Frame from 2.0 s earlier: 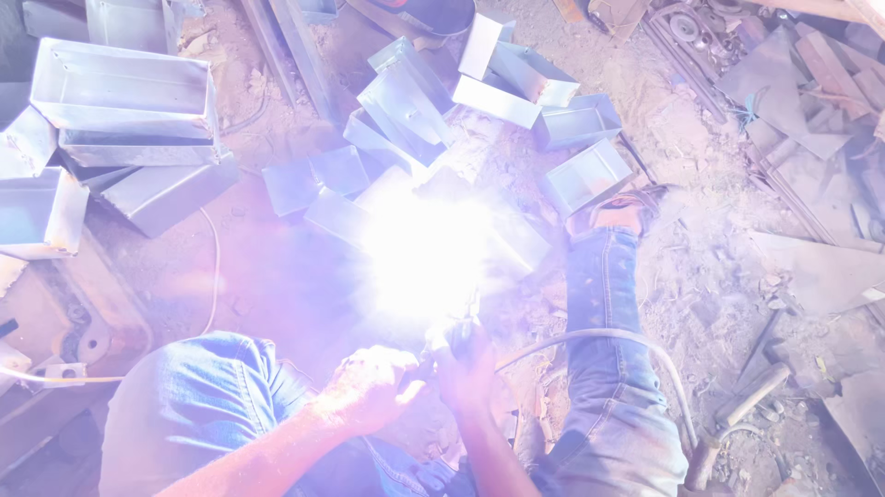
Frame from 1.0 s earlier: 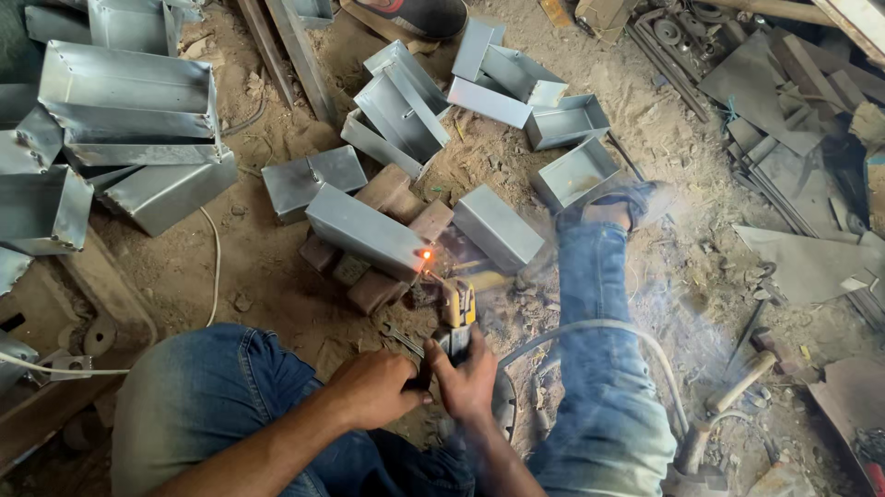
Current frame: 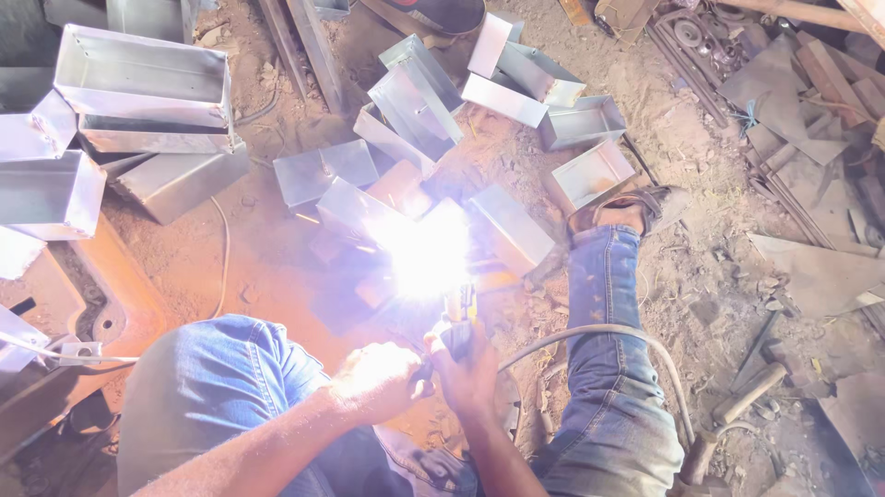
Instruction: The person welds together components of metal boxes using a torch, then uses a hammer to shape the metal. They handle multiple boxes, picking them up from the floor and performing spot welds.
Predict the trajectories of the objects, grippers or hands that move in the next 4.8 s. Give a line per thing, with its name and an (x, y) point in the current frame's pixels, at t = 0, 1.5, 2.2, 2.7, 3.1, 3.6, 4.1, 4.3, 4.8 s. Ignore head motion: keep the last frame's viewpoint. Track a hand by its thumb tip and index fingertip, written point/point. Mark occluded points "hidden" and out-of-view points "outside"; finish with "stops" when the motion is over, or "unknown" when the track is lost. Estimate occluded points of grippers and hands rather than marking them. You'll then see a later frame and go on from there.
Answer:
yellow and black welding electrode holder: (456, 324) (456, 319) (482, 313) (500, 318) (520, 320) (552, 354) (576, 386) (559, 378) (538, 356)
long open sheet-metal box: (371, 225) (371, 225) (371, 225) (371, 225) (379, 224) (356, 238) (372, 240) (380, 244) (364, 207)
left hand: (430, 387)/(407, 380) (425, 397)/(409, 389) (430, 394)/(404, 392) (399, 340)/(375, 341) (353, 228)/(386, 185) (338, 255)/(351, 220) (365, 269)/(378, 239) (375, 271)/(377, 259) (353, 205)/(354, 196)
right hand: (433, 338)/(448, 321) (431, 339)/(447, 334) (455, 332)/(464, 327) (460, 322)/(468, 318) (466, 312)/(472, 308) (488, 313)/(488, 317) (502, 341)/(502, 345) (488, 341)/(491, 347) (478, 338)/(484, 341)

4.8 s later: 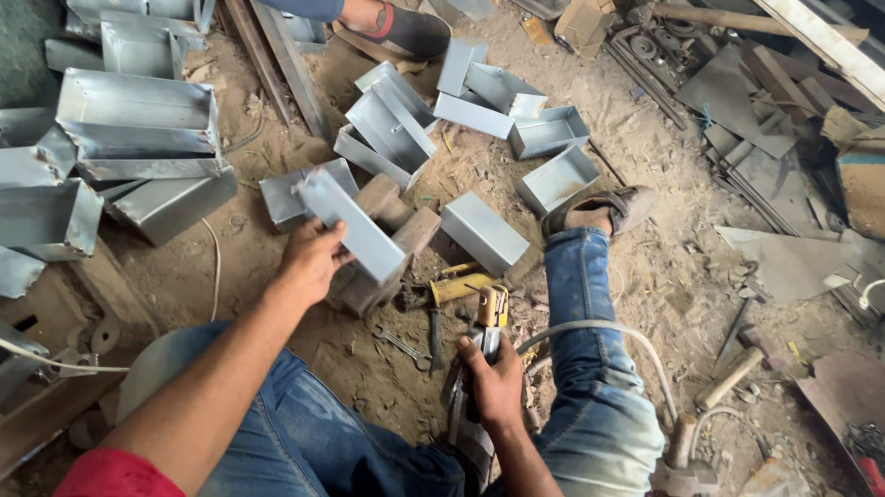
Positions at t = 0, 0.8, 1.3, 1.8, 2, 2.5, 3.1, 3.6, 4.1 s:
yellow and black welding electrode holder: (489, 327) (562, 334) (783, 423) (635, 423) (653, 478) (653, 478) (653, 478) hidden hidden
long open sheet-metal box: (350, 225) (367, 226) (369, 227) (383, 223) (383, 223) (370, 237) (361, 235) (353, 241) (338, 249)
small metal-handled hammer: (455, 387) (455, 387) (455, 387) (455, 387) (455, 387) (455, 387) (474, 356) (475, 348) (396, 354)
left hand: (343, 226)/(343, 218) (396, 256)/(399, 262) (396, 264)/(392, 274) (395, 293)/(386, 290) (412, 286)/(400, 295) (387, 266)/(386, 219) (382, 261)/(391, 221) (393, 248)/(385, 211) (420, 212)/(393, 221)
right hand: (464, 340)/(470, 345) (514, 342)/(530, 333) (704, 431)/(739, 432) (600, 442)/(620, 429) (624, 424)/(647, 417) (457, 328)/(473, 313) (468, 366)/(487, 334) (474, 360)/(493, 341) (397, 371)/(400, 347)

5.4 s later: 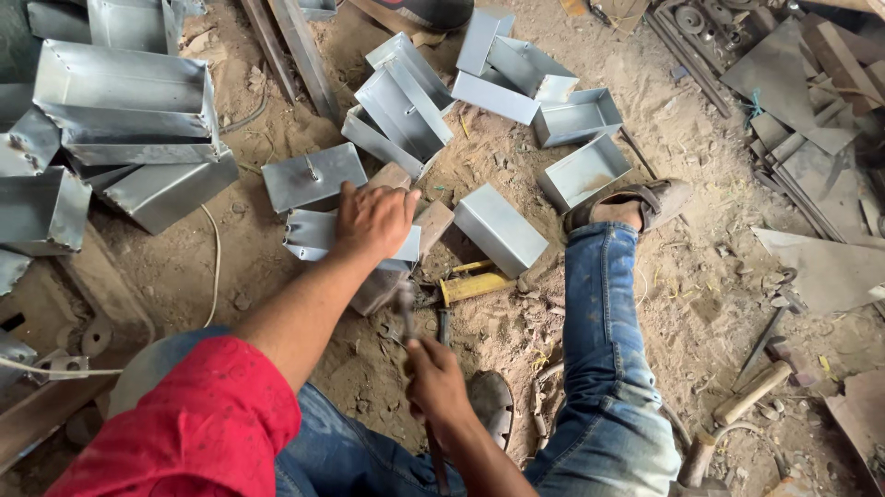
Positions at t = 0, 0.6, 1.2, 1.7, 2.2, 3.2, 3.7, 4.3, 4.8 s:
yellow and black welding electrode holder: outside outside outside outside outside outside outside (635, 461) (698, 454)
long open sheet-metal box: (351, 240) (353, 241) (350, 239) (348, 237) (346, 226) (342, 224) (305, 226) (346, 229) (346, 229)
small metal-handled hammer: (412, 342) (456, 266) (438, 268) (450, 300) (479, 303) (468, 319) (444, 340) (458, 394) (458, 394)
left hand: (415, 193)/(396, 213) (408, 195)/(397, 204) (405, 196)/(393, 208) (404, 188)/(389, 212) (410, 198)/(394, 198) (401, 209)/(389, 217) (362, 211)/(371, 211) (383, 319)/(385, 305) (420, 411)/(427, 374)
right hand: (413, 345)/(404, 347) (459, 276)/(451, 265) (451, 276)/(443, 284) (453, 310)/(447, 301) (480, 307)/(463, 299) (453, 323)/(462, 315) (431, 340)/(453, 325) (622, 473)/(652, 451) (680, 458)/(707, 463)

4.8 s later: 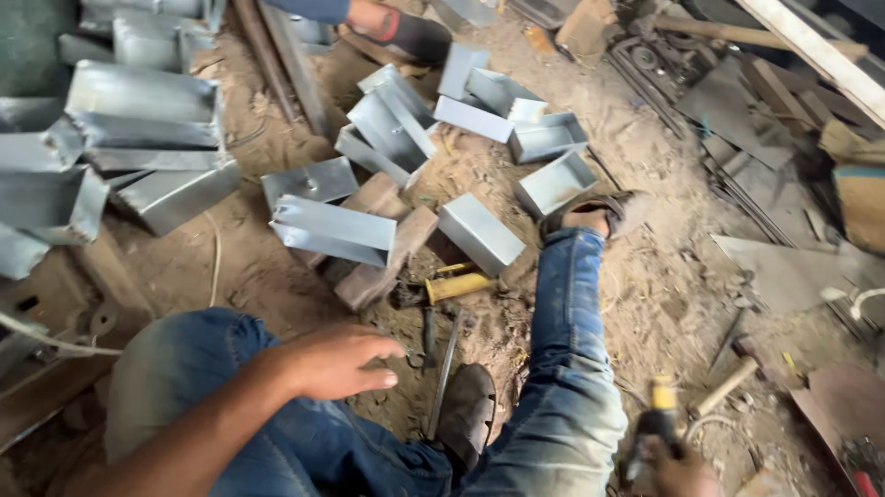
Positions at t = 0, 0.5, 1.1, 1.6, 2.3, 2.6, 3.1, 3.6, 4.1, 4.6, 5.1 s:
yellow and black welding electrode holder: (660, 418) (719, 235) (410, 287) (405, 288) (407, 290) (411, 291) (409, 291) (410, 297) (421, 292) hidden hidden
left hand: (393, 383)/(399, 354) (403, 348)/(419, 316) (420, 342)/(423, 346) (420, 343)/(419, 342) (420, 346)/(417, 344) (384, 344)/(359, 336) (331, 304)/(320, 247) (325, 307)/(325, 250) (340, 309)/(340, 257) (452, 335)/(449, 321) (466, 304)/(465, 288)
right hand: (647, 428)/(672, 431) (775, 225)/(717, 195) (394, 320)/(415, 307) (389, 322)/(413, 308) (392, 324)/(415, 306) (393, 325)/(419, 303) (392, 324)/(418, 300) (395, 331)/(425, 302) (405, 325)/(422, 303) (458, 325)/(481, 298) (455, 338)/(481, 317)

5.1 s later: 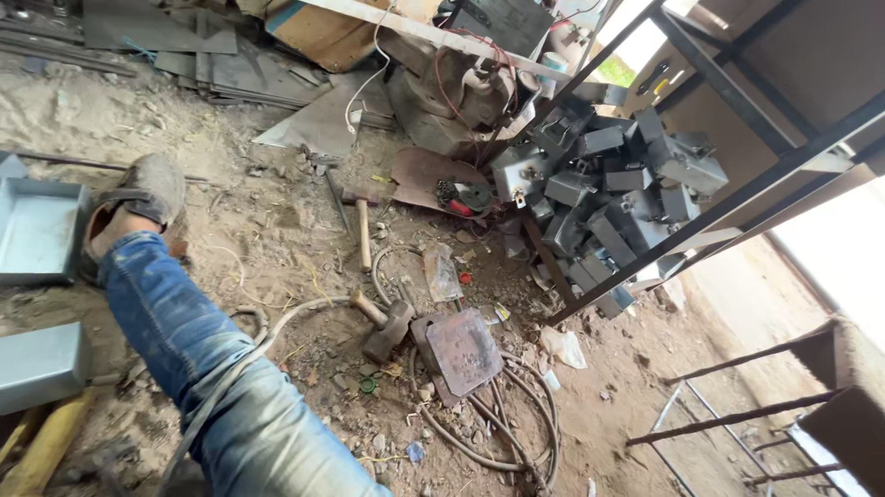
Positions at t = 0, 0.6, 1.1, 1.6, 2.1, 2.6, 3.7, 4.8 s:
left hand: (117, 416)/(99, 401) (34, 447)/(4, 425) outside outside outside outside outside outside
right hand: outside/(94, 452) outside/(54, 459) outside outside outside outside outside outside

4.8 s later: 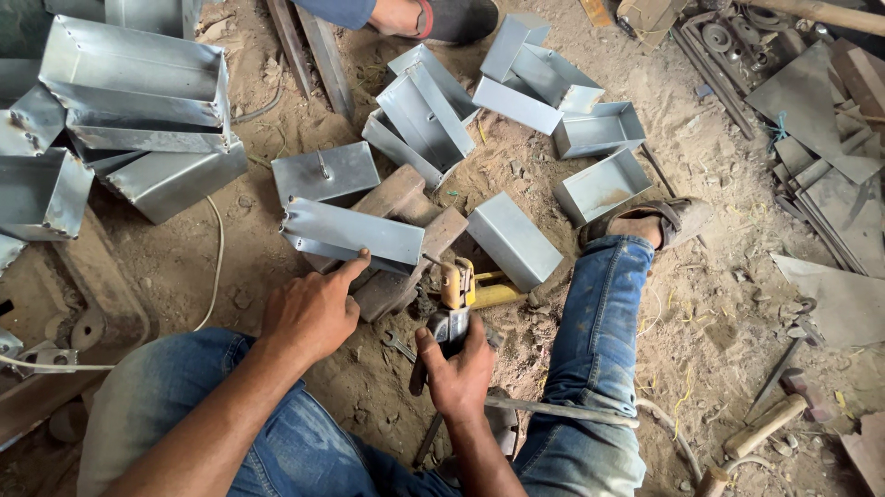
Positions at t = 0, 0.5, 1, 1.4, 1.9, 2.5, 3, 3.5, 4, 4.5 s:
yellow and black welding electrode holder: (454, 306) (456, 307) (451, 307) (461, 307) (471, 306) (465, 306) (466, 304) (457, 305) (463, 304) (469, 298)
right hand: (424, 334)/(446, 321) (428, 331)/(447, 320) (425, 334)/(443, 322) (435, 332)/(442, 325) (438, 324)/(462, 317) (437, 330)/(457, 319) (440, 328)/(452, 324) (433, 332)/(449, 323) (443, 330)/(448, 323) (439, 324)/(463, 311)

